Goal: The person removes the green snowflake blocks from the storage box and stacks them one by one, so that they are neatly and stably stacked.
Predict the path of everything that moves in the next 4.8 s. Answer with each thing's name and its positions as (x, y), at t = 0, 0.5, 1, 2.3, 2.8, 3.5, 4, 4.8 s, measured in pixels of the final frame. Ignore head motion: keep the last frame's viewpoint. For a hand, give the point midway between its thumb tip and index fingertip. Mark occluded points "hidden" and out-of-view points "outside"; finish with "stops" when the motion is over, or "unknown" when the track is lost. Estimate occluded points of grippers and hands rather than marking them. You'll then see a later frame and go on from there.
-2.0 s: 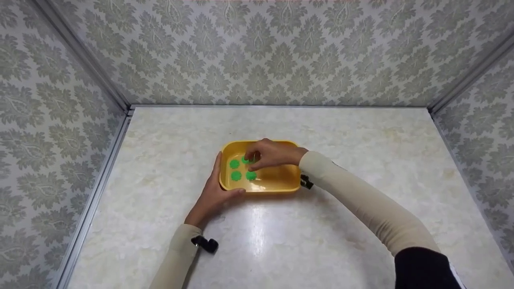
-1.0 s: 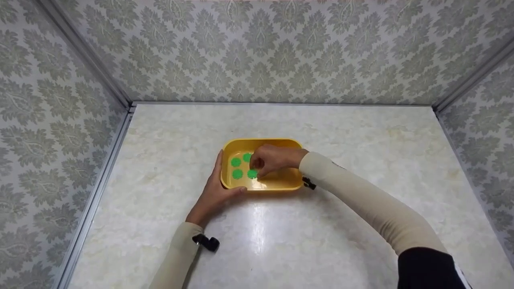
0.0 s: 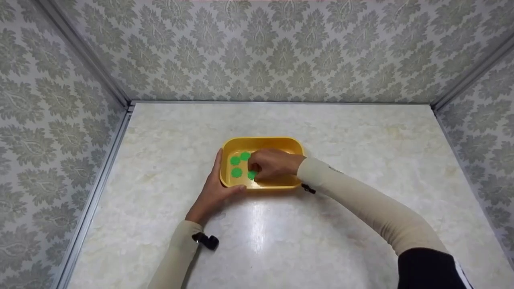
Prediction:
green snowflake block: (251, 175) (259, 169) (276, 167) (317, 163) (326, 168) stops
right hand: (250, 175) (255, 170) (271, 168) (311, 164) (321, 169) (320, 171) (320, 165) (296, 158)

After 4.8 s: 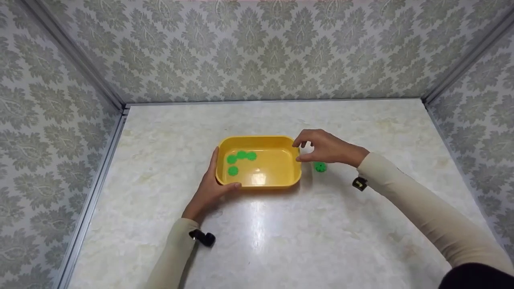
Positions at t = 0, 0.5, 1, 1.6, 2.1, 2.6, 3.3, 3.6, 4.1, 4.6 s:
green snowflake block: (233, 171) (233, 171) (233, 171) (233, 171) (233, 171) (233, 171) (233, 172) (232, 173) (233, 167) (246, 166)
right hand: (290, 154) (271, 153) (256, 156) (237, 158) (230, 163) (229, 169) (230, 172) (228, 173) (230, 170) (242, 167)

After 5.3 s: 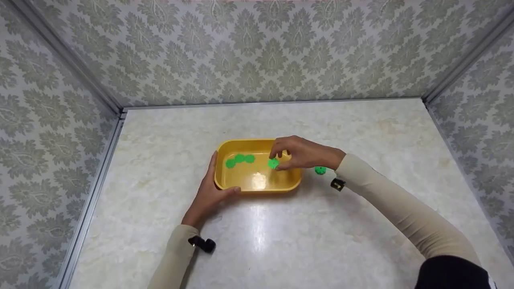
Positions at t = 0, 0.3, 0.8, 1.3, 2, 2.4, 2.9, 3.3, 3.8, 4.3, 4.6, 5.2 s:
green snowflake block: (274, 164) (287, 162) (298, 162) (311, 164) (320, 168) stops
right hand: (269, 166) (281, 163) (293, 164) (306, 166) (315, 169) (315, 169) (314, 169) (315, 170) (315, 166) (302, 157) (289, 154) (267, 155)

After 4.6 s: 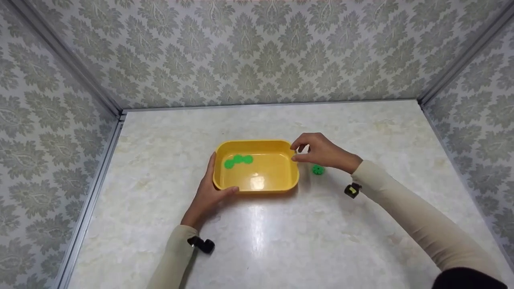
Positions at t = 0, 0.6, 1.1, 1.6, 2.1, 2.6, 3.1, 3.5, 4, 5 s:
green snowflake block: (247, 160) (247, 160) (247, 160) (247, 160) (247, 160) (247, 160) (246, 163) (244, 164) (244, 165) (262, 154)
right hand: (286, 154) (265, 155) (252, 158) (242, 159) (240, 160) (245, 163) (244, 165) (245, 166) (242, 167) (258, 156)

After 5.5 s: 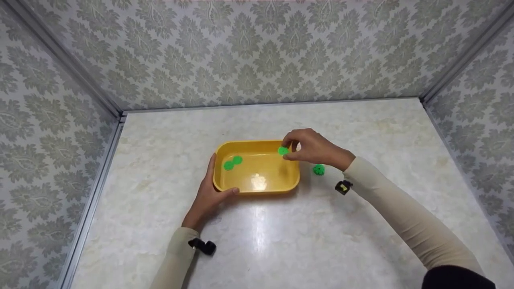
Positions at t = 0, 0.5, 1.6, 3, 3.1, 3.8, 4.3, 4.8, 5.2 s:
green snowflake block: (284, 150) (301, 154) (318, 167) stops
right hand: (278, 153) (296, 155) (313, 168) (302, 154) (298, 153) (270, 153) (250, 156) (233, 160) (225, 162)

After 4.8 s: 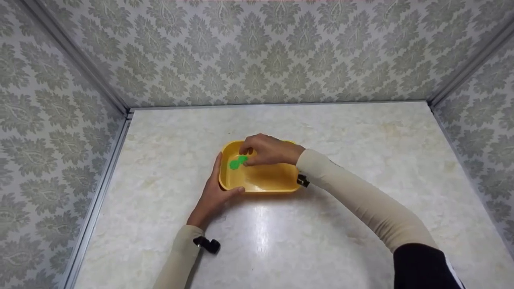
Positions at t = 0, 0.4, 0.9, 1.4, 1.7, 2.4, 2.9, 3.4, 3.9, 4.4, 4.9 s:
green snowflake block: (234, 165) (234, 165) (234, 165) (234, 164) (234, 165) (239, 154) (256, 152) (274, 157) (289, 158) (302, 161) (309, 162)
right hand: (238, 160) (230, 161) (235, 166) (232, 167) (231, 167) (236, 155) (253, 155) (270, 158) (285, 159) (298, 162) (305, 164)

